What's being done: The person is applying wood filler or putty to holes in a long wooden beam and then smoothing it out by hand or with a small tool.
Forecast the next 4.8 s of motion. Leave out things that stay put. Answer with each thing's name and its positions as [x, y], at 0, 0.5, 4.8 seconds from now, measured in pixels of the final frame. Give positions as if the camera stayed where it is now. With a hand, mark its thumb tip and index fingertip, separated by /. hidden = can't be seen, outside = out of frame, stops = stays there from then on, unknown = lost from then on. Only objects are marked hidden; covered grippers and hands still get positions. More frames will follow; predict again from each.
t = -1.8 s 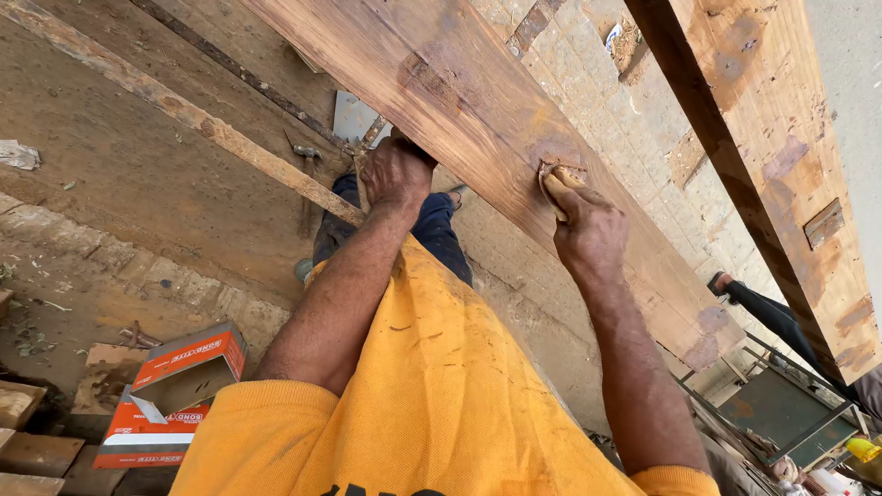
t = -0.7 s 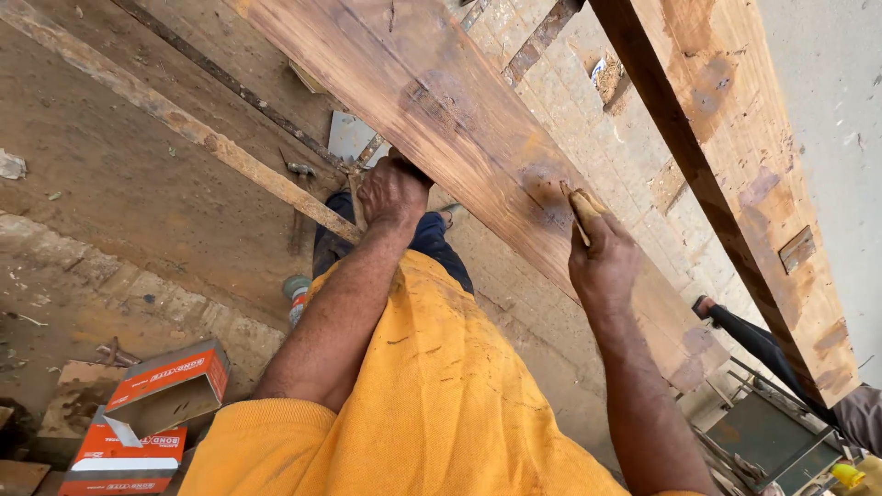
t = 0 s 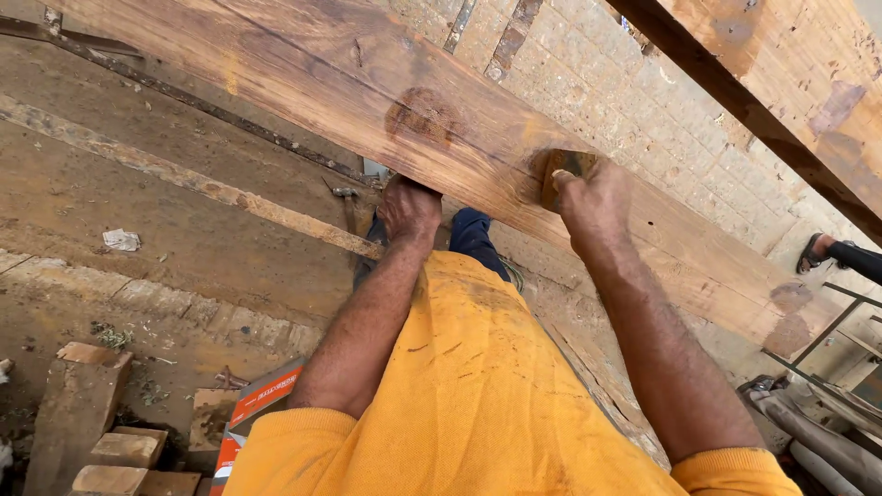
small flat putty scraper: [565, 174] [617, 213] [581, 301]
left hand: [432, 178]/[420, 184] [431, 174]/[417, 185] [301, 167]/[305, 142]
right hand: [563, 181]/[571, 187] [618, 225]/[618, 209] [580, 313]/[585, 297]

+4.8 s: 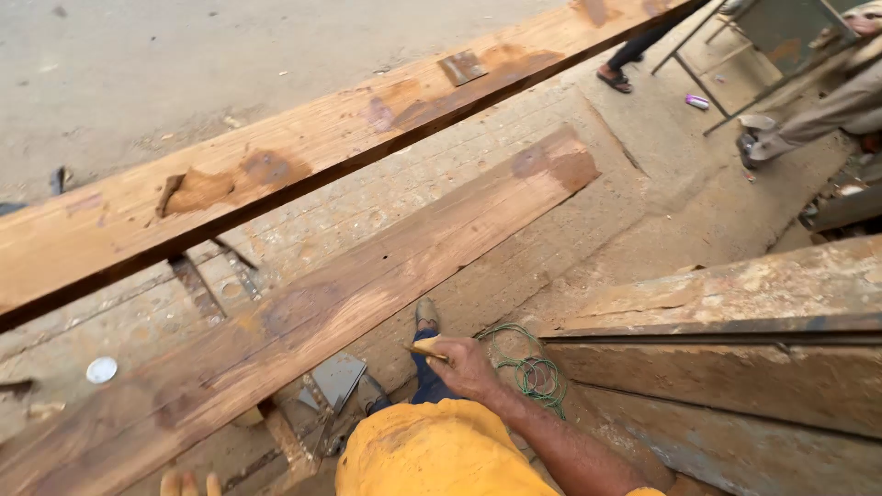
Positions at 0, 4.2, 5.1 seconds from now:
small flat putty scraper: [426, 350] [504, 370] [456, 329]
left hand: outside/[156, 474] [363, 438]/[342, 409] [376, 414]/[357, 389]
right hand: [434, 358]/[426, 343] [507, 377]/[505, 357] [462, 337]/[461, 315]

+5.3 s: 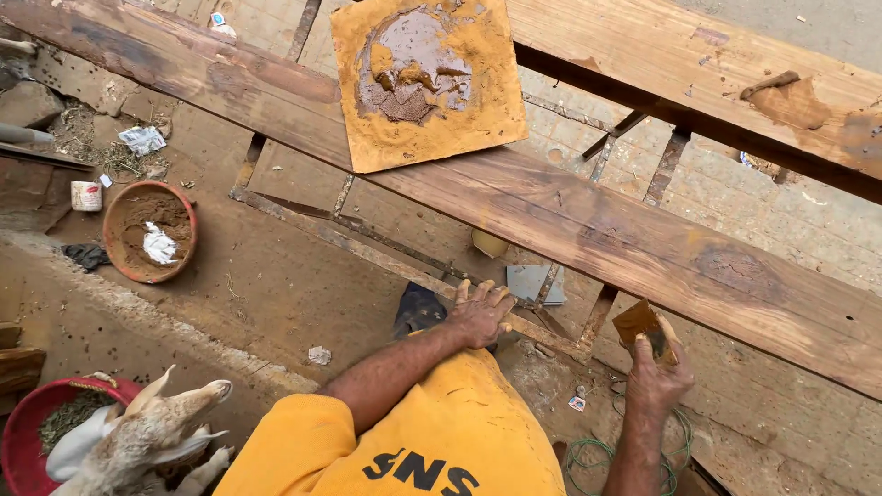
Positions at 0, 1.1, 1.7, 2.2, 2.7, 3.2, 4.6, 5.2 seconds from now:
small flat putty scraper: [641, 331] [451, 128] [436, 117] [419, 145] [412, 139] [532, 120] [830, 468] outside
square orange putty mixing board: [427, 76] [427, 76] [427, 76] [427, 76] [427, 76] [464, 54] [866, 117] [866, 117]
left hand: [510, 329]/[511, 298] [386, 192]/[390, 215] [387, 195]/[389, 218] [386, 191]/[392, 216] [399, 194]/[400, 218] [412, 168]/[417, 190] [720, 198]/[703, 153] [741, 223]/[728, 182]
right hand: [640, 337]/[657, 319] [461, 133]/[448, 121] [438, 126]/[430, 121] [428, 143]/[418, 139] [424, 141]/[409, 144] [532, 123]/[544, 105] [843, 482]/[837, 453] outside

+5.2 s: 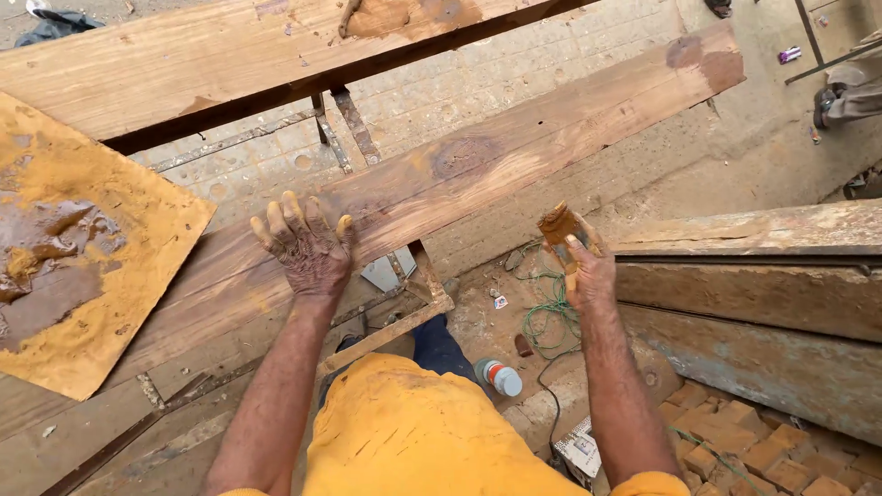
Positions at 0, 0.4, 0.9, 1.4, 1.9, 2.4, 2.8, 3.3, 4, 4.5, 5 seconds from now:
small flat putty scraper: [562, 231] [560, 159] [554, 149] [556, 156] [570, 170] [566, 167] [568, 155] [580, 144] [656, 174] [628, 153] [612, 175]
left hand: [346, 216]/[307, 199] [345, 220]/[305, 209] [337, 229]/[306, 227] [341, 243]/[309, 236] [338, 247]/[310, 246] [346, 249]/[319, 244] [335, 248]/[312, 242] [332, 247]/[305, 239] [319, 249]/[295, 245] [309, 231]/[286, 225] [310, 227]/[283, 225]
right hand: [569, 238]/[572, 216] [573, 165]/[563, 149] [579, 158]/[559, 149] [571, 163]/[563, 156] [589, 166]/[574, 158] [582, 172]/[570, 165] [597, 156]/[575, 155] [582, 142]/[580, 132] [661, 177]/[664, 164] [633, 162]/[629, 144] [612, 192]/[605, 178]

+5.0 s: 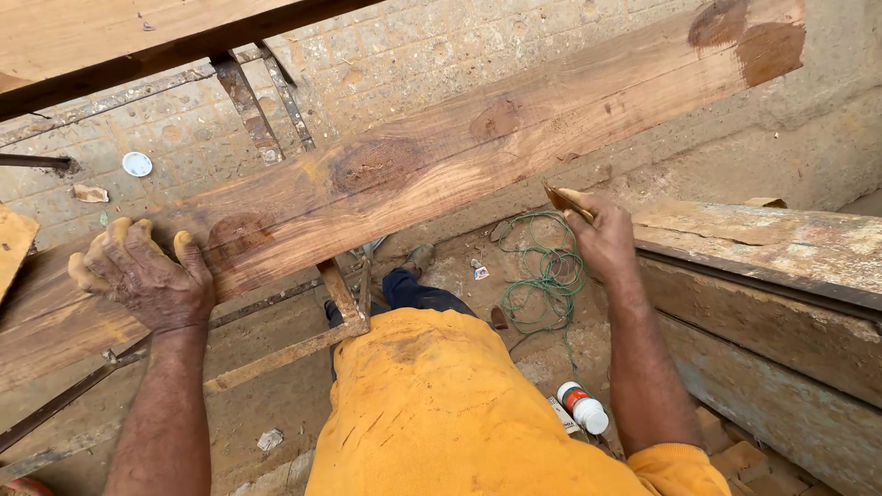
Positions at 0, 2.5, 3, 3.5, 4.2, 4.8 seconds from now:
small flat putty scraper: [566, 203] hidden hidden hidden [443, 390] [437, 396]
square orange putty mixing board: [11, 248] outside outside outside outside outside
left hand: [185, 244]/[155, 239] outside outside outside outside outside

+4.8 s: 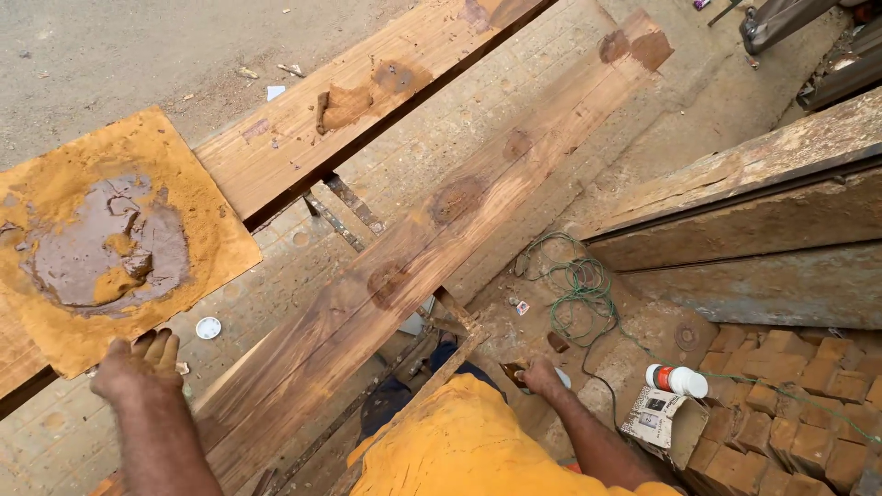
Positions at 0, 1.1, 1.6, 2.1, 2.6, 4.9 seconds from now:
small flat putty scraper: [514, 373] [530, 338] [538, 364] [536, 353] [550, 372] hidden
square orange putty mixing board: [110, 241] [70, 255] stops
long brown wooden beam with filled knots: [338, 338] [348, 312] [332, 306] [312, 323] [326, 310] [143, 491]
left hand: [115, 348]/[133, 338] [316, 378]/[332, 375] [342, 353]/[344, 361] [293, 326]/[267, 339] [318, 297]/[295, 306] outside
right hand: [516, 375]/[522, 372] [532, 342]/[540, 340] [540, 363]/[542, 360] [539, 354]/[543, 353] [550, 369]/[556, 367] unknown

